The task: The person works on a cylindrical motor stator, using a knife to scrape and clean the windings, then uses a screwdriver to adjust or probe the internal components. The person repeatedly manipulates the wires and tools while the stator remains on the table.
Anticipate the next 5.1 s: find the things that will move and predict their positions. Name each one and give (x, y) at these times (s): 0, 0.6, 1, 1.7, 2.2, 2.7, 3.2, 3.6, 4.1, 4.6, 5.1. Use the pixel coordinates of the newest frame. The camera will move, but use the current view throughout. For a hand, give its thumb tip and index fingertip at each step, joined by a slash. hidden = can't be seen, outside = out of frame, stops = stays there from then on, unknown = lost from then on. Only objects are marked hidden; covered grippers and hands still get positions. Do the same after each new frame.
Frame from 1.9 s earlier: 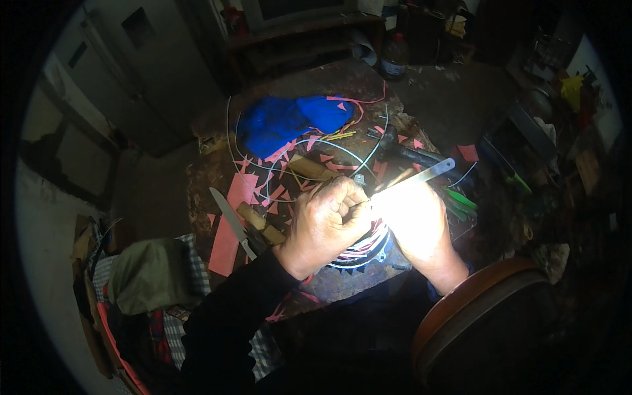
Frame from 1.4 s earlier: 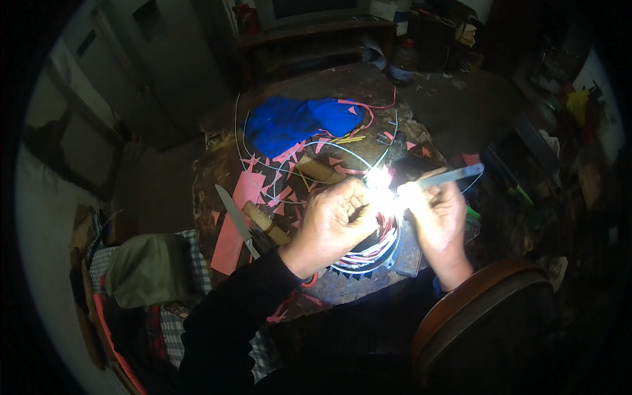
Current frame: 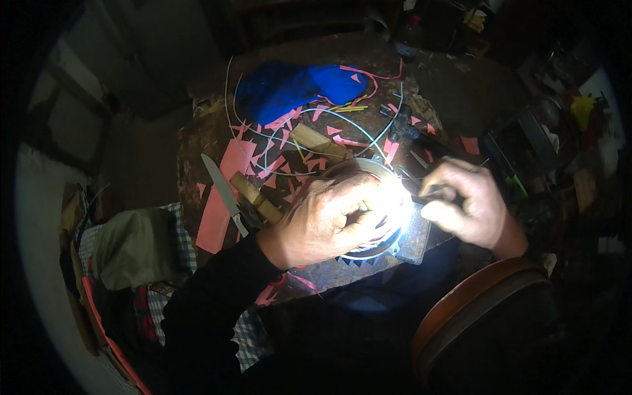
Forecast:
thin flat steel scraping blade: (434, 197) (416, 156) (415, 155) hidden hidden hidden hidden hidden (423, 161) stops
right hand: (417, 208)/(422, 194) (400, 232)/(408, 212) (407, 228)/(405, 209) (408, 219)/(409, 209) (399, 211)/(400, 231) (401, 189)/(401, 236) (398, 183)/(403, 238) (403, 178)/(400, 228) (387, 190)/(388, 237) (390, 189)/(389, 233) (388, 221)/(391, 208)

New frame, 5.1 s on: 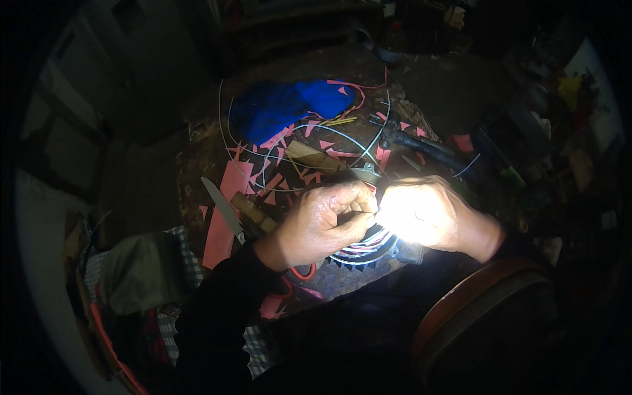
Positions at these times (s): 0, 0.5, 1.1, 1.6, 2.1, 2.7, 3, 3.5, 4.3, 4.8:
thin flat steel scraping blade: (410, 164) (407, 161) (405, 165) hidden hidden hidden (406, 173) (424, 173) (422, 151) (425, 163)
left hand: (368, 221)/(375, 213) (369, 224)/(371, 224) (375, 223)/(374, 222) (368, 221)/(371, 219) (365, 219)/(367, 214) (364, 217)/(366, 215) (362, 216)/(365, 214) (363, 205)/(362, 204) (352, 187)/(354, 189) (352, 189)/(354, 188)
right hand: (384, 225)/(386, 212) (395, 229)/(402, 214) (412, 213)/(410, 203) (407, 210)/(407, 204) (382, 225)/(391, 223) (377, 204)/(380, 231) (399, 172)/(396, 218) (434, 167)/(413, 174) (389, 181)/(387, 168) (382, 177)/(382, 170)

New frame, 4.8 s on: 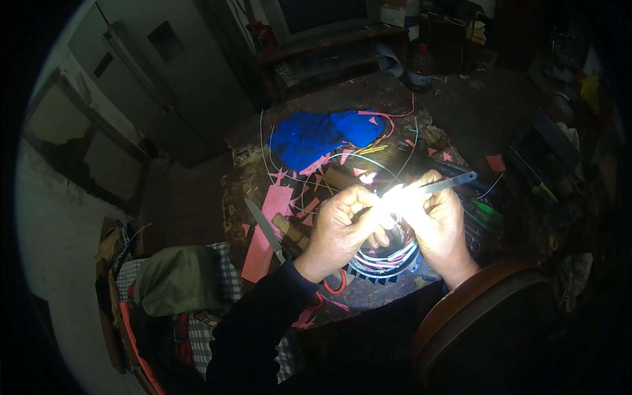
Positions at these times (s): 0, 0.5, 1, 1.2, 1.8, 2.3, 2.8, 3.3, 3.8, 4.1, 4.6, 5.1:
thin flat steel scraping blade: (439, 186) (430, 186) (432, 187) (447, 174) (459, 169) (437, 185) (458, 196) (467, 194) (455, 206) (446, 200) (428, 188) hidden
left hand: (378, 211)/(379, 210) (378, 209)/(377, 208) (378, 210)/(376, 209) (379, 211)/(377, 211) (384, 225)/(385, 221) (396, 247)/(400, 231) (392, 241)/(393, 233) (390, 235)/(389, 231) (389, 227)/(393, 221) (387, 233)/(391, 226) (390, 237)/(390, 235) (391, 238)/(389, 235)
right hand: (401, 200)/(402, 194) (395, 201)/(396, 201) (394, 208)/(398, 203) (408, 184)/(409, 183) (433, 180)/(427, 180) (412, 224)/(417, 219) (427, 213)/(432, 208) (435, 212)/(437, 204) (464, 207)/(439, 191) (416, 223)/(407, 214) (426, 229)/(430, 218) (418, 228)/(417, 217)

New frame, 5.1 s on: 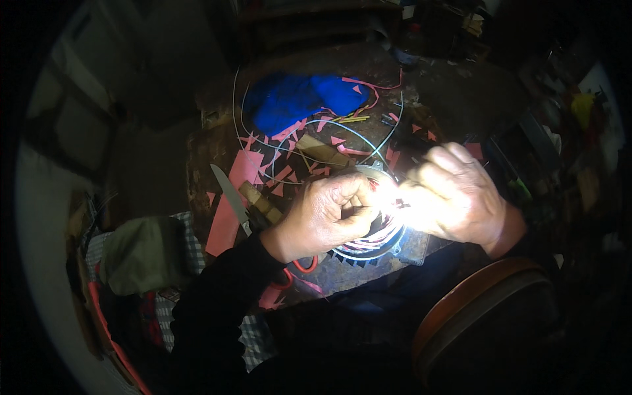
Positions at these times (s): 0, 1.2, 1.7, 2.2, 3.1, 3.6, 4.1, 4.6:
thin flat steel scraping blade: hidden (472, 202) (472, 203) (473, 204) (436, 196) (438, 194) (436, 190) (462, 177)
left hand: (373, 217)/(372, 214) (328, 138)/(318, 119) (386, 196)/(381, 182) (384, 183)/(374, 176) (392, 193)/(391, 186) (401, 196)/(385, 189) (395, 194)/(384, 185) (397, 194)/(392, 189)
right hand: (406, 208)/(407, 197) (470, 198)/(465, 189) (456, 206)/(449, 199) (437, 210)/(437, 198) (401, 199)/(408, 196) (401, 194)/(407, 188) (397, 193)/(403, 186) (424, 173)/(426, 173)

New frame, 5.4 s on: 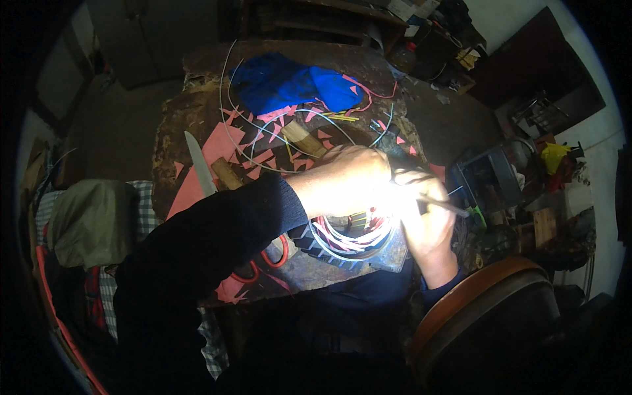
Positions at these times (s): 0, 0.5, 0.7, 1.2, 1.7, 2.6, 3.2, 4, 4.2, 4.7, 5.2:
thin flat steel scraping blade: (436, 203) (429, 204) (431, 204) (435, 206) (427, 203) (432, 166) (435, 140) (456, 138) (433, 138) (454, 138) (421, 180)
left hand: (380, 201)/(374, 195) (380, 198)/(374, 189) (379, 198)/(373, 188) (378, 197)/(372, 189) (377, 194)/(383, 180) (376, 191)/(375, 180) (371, 190)/(365, 191) (378, 194)/(368, 188) (377, 192)/(366, 186) (379, 192)/(373, 182) (374, 191)/(379, 176)
right hand: (398, 190)/(401, 185) (391, 196)/(393, 191) (386, 198)/(389, 193) (394, 194)/(395, 193) (439, 190)/(426, 168) (391, 194)/(399, 178) (392, 197)/(395, 182) (402, 191)/(410, 176) (392, 200)/(397, 188) (398, 199)/(404, 184) (413, 188)/(426, 184)

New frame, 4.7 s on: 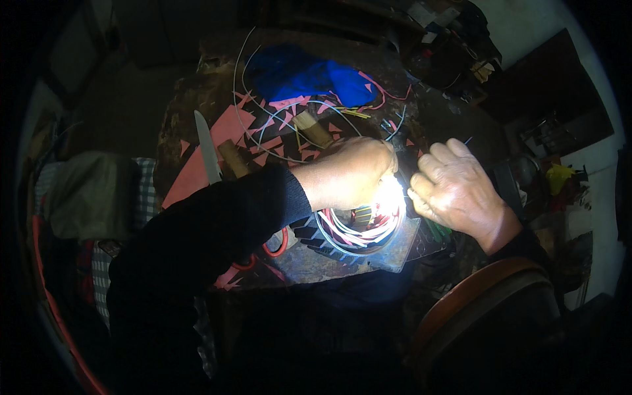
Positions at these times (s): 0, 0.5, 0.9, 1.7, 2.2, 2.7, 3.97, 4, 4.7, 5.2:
thin flat steel scraping blade: (466, 142) (429, 182) hidden hidden hidden hidden (448, 183) (448, 185) (423, 186) (433, 203)
left hand: (386, 190)/(380, 180) (381, 188)/(387, 174) (388, 191)/(382, 178) (391, 194)/(382, 186) (389, 191)/(384, 183) (388, 190)/(387, 187) (393, 190)/(395, 189) (393, 189)/(395, 188) (385, 192)/(385, 188) (384, 186)/(380, 188)
right hand: (405, 198)/(412, 183) (421, 189)/(434, 187) (393, 198)/(399, 190) (389, 182)/(392, 203) (395, 177)/(401, 204) (400, 185)/(401, 204) (441, 159)/(430, 186) (444, 163)/(432, 183) (429, 188)/(428, 176) (396, 195)/(405, 192)

